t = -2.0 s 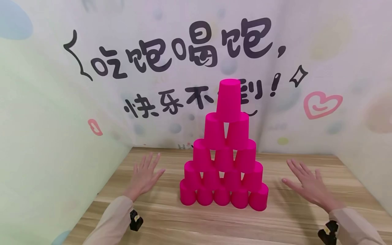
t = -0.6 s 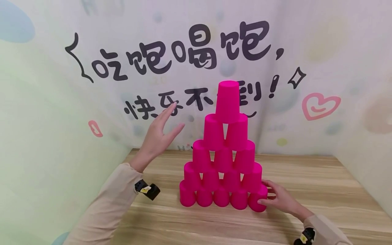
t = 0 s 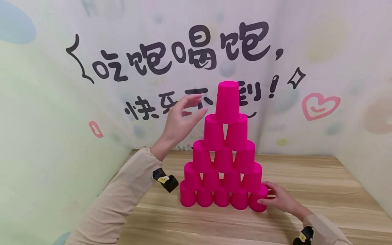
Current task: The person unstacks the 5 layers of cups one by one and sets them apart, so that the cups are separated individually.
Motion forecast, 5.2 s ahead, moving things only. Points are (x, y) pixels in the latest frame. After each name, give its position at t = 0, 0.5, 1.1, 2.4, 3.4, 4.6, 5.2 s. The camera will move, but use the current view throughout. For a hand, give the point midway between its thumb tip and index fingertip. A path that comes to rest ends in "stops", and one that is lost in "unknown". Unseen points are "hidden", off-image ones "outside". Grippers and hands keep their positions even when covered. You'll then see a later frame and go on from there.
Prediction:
pink plastic cup: (228, 102) (228, 102) (228, 102) (193, 94) (123, 135) (142, 169) (142, 168)
left hand: (202, 103) (216, 92) (226, 97) (193, 91) (123, 132) (142, 169) (142, 169)

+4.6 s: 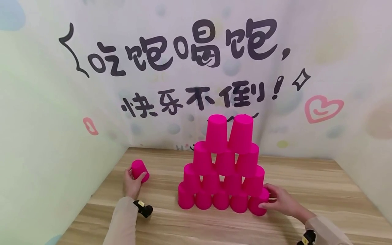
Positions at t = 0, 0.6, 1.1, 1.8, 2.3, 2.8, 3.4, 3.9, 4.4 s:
pink plastic cup: (217, 133) (217, 133) (217, 133) (217, 133) (217, 133) (216, 133) (214, 131) (181, 123) (151, 135)
left hand: (139, 169) (138, 169) (132, 146) (180, 120) (211, 128) (215, 134) (211, 131) (178, 124) (149, 135)

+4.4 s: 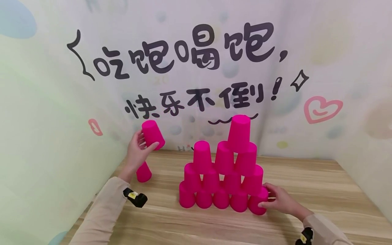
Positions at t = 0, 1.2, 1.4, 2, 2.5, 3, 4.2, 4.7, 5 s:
pink plastic cup: (153, 135) (159, 170) (159, 172) (158, 173) (158, 171) (157, 170) (165, 167) stops
left hand: (151, 135) (157, 170) (158, 173) (156, 174) (156, 173) (155, 171) (168, 138) (203, 122) (223, 124)

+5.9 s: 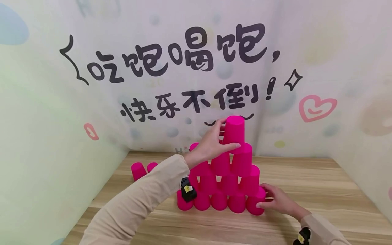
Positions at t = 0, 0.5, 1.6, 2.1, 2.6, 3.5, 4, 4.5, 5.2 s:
pink plastic cup: (234, 134) (234, 133) (164, 124) (170, 156) (171, 175) (171, 175) (170, 172) stops
left hand: (233, 131) (232, 131) (162, 122) (168, 155) (170, 174) stops

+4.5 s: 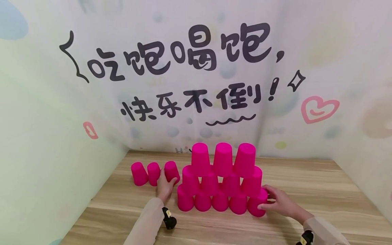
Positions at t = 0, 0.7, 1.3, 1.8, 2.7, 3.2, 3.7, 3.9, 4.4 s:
pink plastic cup: (200, 159) (200, 159) (200, 159) (200, 159) (201, 159) (189, 151) (162, 150) (151, 154) (130, 172)
left hand: (170, 172) (170, 171) (168, 147) (185, 141) (199, 157) (186, 149) (159, 148) (148, 152) (129, 170)

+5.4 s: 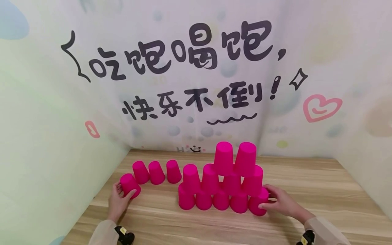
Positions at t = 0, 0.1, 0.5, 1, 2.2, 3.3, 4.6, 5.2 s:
pink plastic cup: (224, 158) (224, 158) (224, 158) (224, 158) (224, 158) (223, 156) (145, 171) (147, 185)
left hand: (128, 185) (128, 185) (126, 186) (125, 180) (202, 144) (221, 151) (144, 167) (144, 182)

